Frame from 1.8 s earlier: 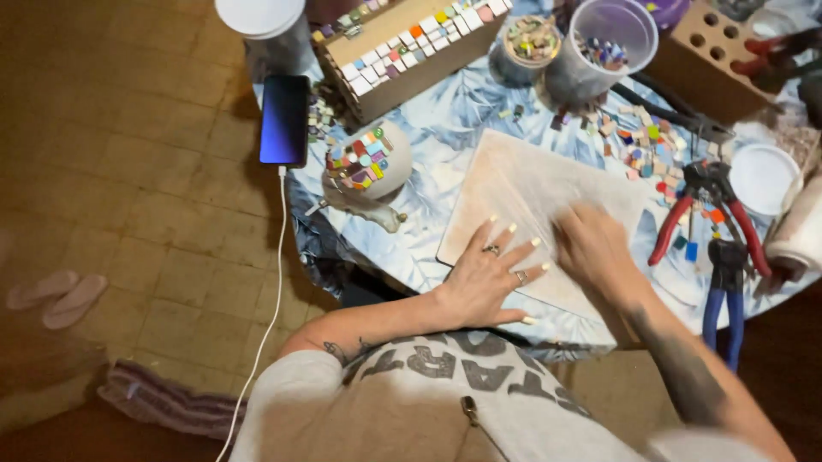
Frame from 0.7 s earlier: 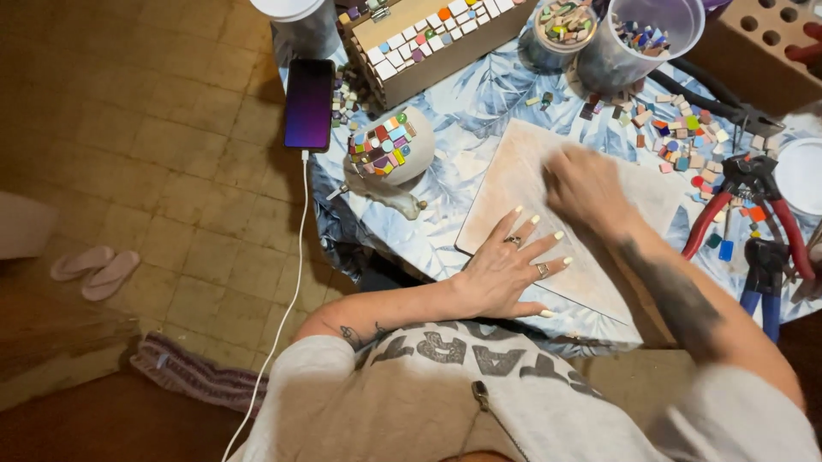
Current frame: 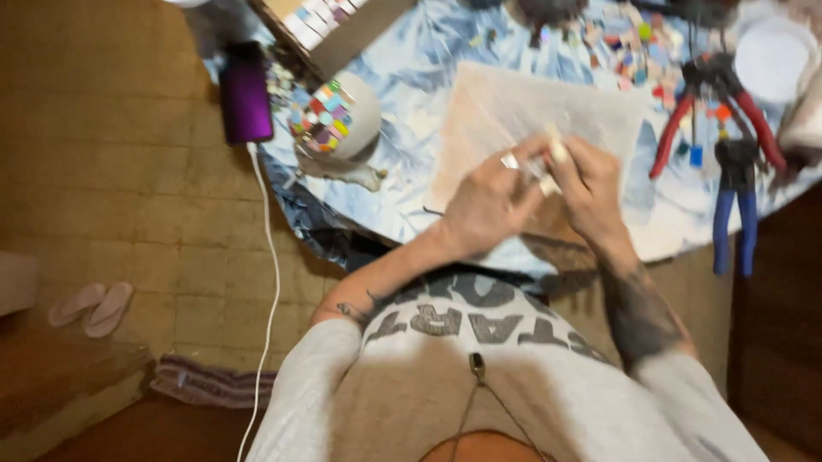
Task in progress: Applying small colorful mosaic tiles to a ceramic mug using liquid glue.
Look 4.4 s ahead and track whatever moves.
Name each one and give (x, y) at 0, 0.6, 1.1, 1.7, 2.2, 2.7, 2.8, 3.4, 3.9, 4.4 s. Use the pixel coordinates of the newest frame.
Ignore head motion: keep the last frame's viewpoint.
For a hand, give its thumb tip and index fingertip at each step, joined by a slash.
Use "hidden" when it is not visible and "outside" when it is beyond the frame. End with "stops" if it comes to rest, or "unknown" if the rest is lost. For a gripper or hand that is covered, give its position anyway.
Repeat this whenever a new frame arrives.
small orange mosaic tile: hidden (521, 141) hidden hidden (528, 172) (518, 167) (518, 167) hidden hidden hidden
left hand: (546, 189)/(547, 144) (513, 162)/(529, 127) (511, 216)/(524, 181) (506, 222)/(521, 187) (520, 197)/(532, 155) (507, 190)/(523, 154) (508, 190)/(524, 155) (514, 231)/(526, 190) (522, 249)/(525, 188) (523, 249)/(524, 189)
right hand: (561, 149)/(551, 169) (532, 136)/(520, 161) (585, 210)/(595, 218) (551, 169)/(562, 173) (536, 171)/(534, 188) (527, 165)/(515, 182) (527, 165)/(516, 184) (575, 202)/(588, 209) (558, 185)/(568, 189) (499, 111)/(507, 110)

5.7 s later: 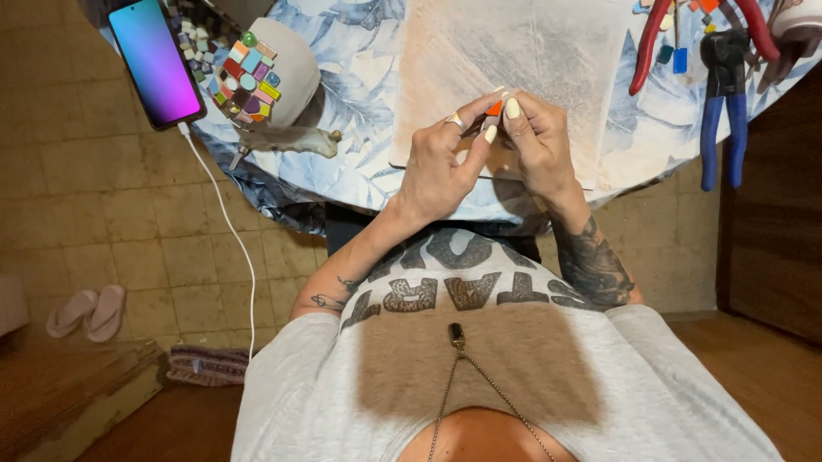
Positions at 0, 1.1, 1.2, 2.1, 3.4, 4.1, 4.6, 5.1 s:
small orange mosaic tile: (495, 109) (490, 136) hidden hidden hidden hidden (530, 156) (493, 140)
left hand: (486, 131)/(501, 93) (487, 142)/(495, 123) (492, 153)/(495, 124) (501, 207)/(499, 143) (504, 216)/(502, 143) (505, 215)/(501, 140) (505, 172)/(501, 123) (489, 160)/(498, 127)
right hand: (511, 105)/(491, 127) (490, 124)/(498, 149) (501, 128)/(508, 146) unknown

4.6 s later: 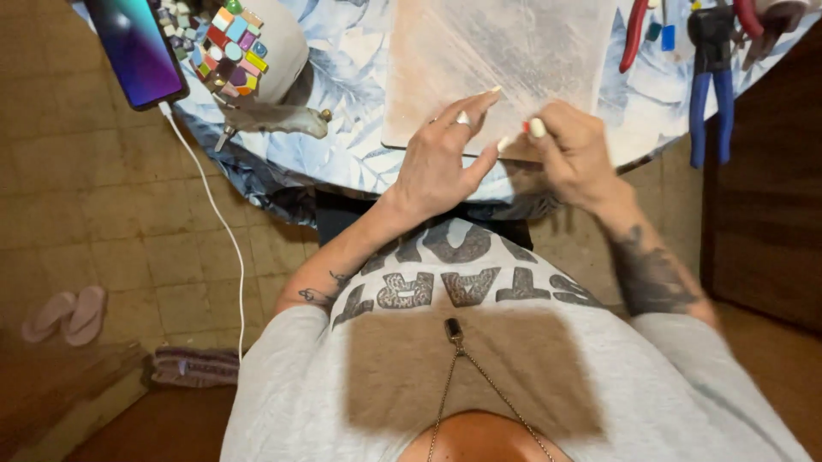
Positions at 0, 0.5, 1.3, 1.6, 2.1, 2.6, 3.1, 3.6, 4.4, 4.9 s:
small orange mosaic tile: (525, 127) (488, 110) (471, 100) (465, 97) (472, 89) (488, 70) (502, 59) (493, 70) (490, 76) (491, 78)
white glue bottle with dark nozzle: (781, 13) (781, 13) (781, 13) (781, 13) (781, 13) outside outside (699, 5) (680, 18) (699, 29)
left hand: (500, 143)/(495, 92) (484, 131)/(493, 95) (464, 117)/(464, 92) (452, 108)/(457, 95) (468, 95)/(470, 86) (484, 81)/(487, 59) (497, 73)/(491, 57) (490, 77)/(479, 68) (488, 84)/(461, 110) (489, 87)/(449, 127)
right hand: (535, 122)/(539, 141) (498, 113)/(493, 127) (484, 101)/(478, 96) (482, 93)/(469, 84) (485, 83)/(473, 73) unknown

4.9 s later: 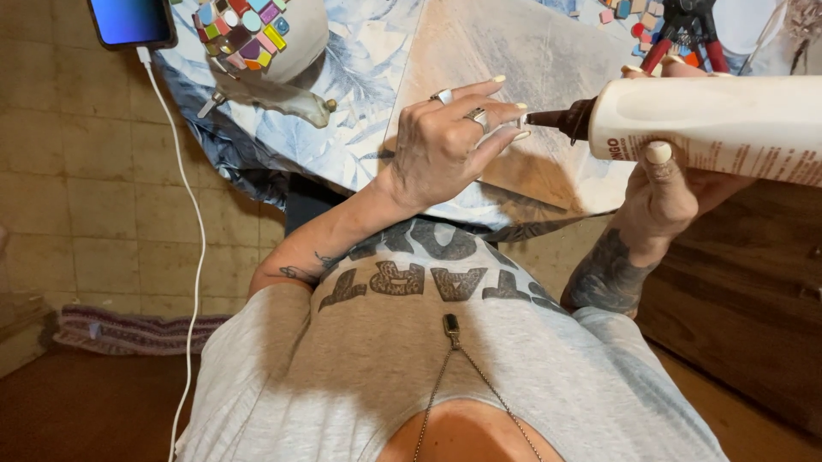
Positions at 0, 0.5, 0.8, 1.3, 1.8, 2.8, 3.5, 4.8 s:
small orange mosaic tile: (523, 121) (534, 132) (552, 134) (489, 131) (415, 90) (503, 70) (514, 100) (492, 135)
white ceramic mug with mosaic tiles: (262, 26) (262, 26) (262, 26) (262, 26) (262, 26) (262, 26) (262, 26) (331, 39)
white glue bottle with dark nozzle: (713, 126) (795, 71) (785, 104) (768, 60) stops
left hand: (519, 129)/(470, 156) (534, 141)/(532, 130) (547, 141)/(541, 141) (467, 141)/(483, 123) (410, 107)/(416, 92) (422, 149)/(449, 140) (290, 102)/(133, 47) (343, 56)/(385, 14)
right hand: (652, 147)/(755, 101) (781, 110)/(813, 102) (797, 117)/(807, 133) (559, 110)/(580, 86) (409, 88)/(413, 104) (504, 65)/(511, 64) (508, 89)/(517, 91) (498, 141)/(497, 131)

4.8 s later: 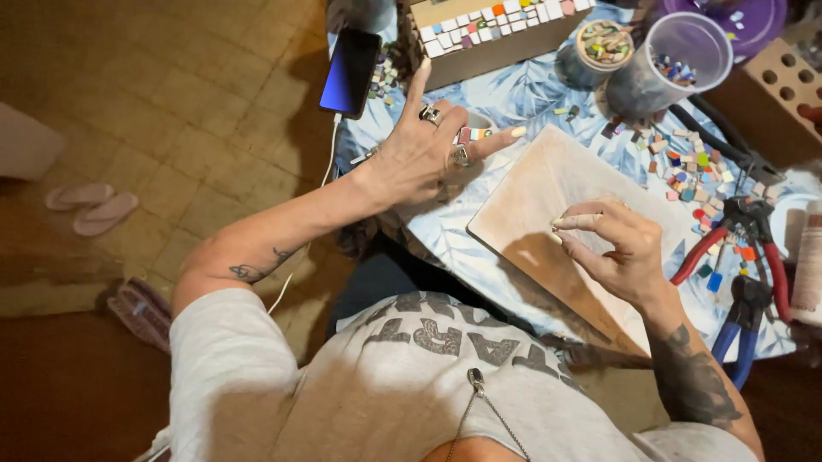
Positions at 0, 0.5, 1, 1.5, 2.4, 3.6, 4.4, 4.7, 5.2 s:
small orange mosaic tile: (555, 228) (577, 254) (598, 267) (602, 265) (623, 270) (599, 278) (592, 297) (589, 295) (598, 298)
white ceramic mug with mosaic tiles: (465, 141) (540, 181) (565, 219) (568, 225) (565, 224) (565, 229) (561, 252) (564, 256) (568, 259)
left hand: (471, 150)/(511, 132) (504, 197)/(588, 186) (579, 255)/(616, 221) (591, 263)/(630, 222) (558, 276)/(620, 201) (577, 284)/(621, 210) (574, 310)/(620, 227) (570, 323)/(623, 230) (578, 330)/(628, 234)
right hand: (558, 234)/(559, 226) (577, 256)/(587, 250) (591, 270)/(645, 273) (598, 272)/(642, 275) (620, 275)/(661, 284) (594, 282)/(635, 296) (595, 296)/(632, 306) (591, 290)/(618, 306) (608, 311)/(608, 307)

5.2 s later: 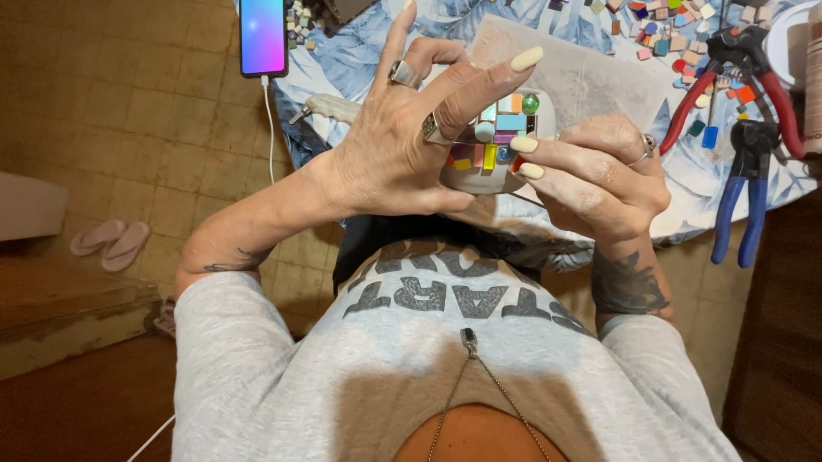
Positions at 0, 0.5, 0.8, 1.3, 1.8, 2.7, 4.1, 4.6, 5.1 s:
small orange mosaic tile: (518, 163) (521, 162) (521, 162) (517, 162) (514, 160) (500, 123) (498, 107) stops
white ceramic mug with mosaic tiles: (500, 139) (502, 142) (502, 141) (498, 142) (495, 140) (483, 108) (480, 94) stops
left hand: (515, 208)/(519, 71) (513, 214)/(523, 71) (517, 205)/(521, 74) (515, 211)/(519, 76) (510, 207)/(512, 77) (481, 150)/(478, 33) (492, 128)/(483, 23) (485, 126)/(484, 27) (479, 126)/(484, 26)
right hand: (531, 174)/(530, 169) (526, 172)/(535, 171) (525, 170)/(531, 170) (522, 168)/(530, 169) (522, 169)/(524, 162) (495, 139)/(517, 118) (507, 118)/(508, 105) (511, 119)/(509, 108) (508, 120)/(509, 111)

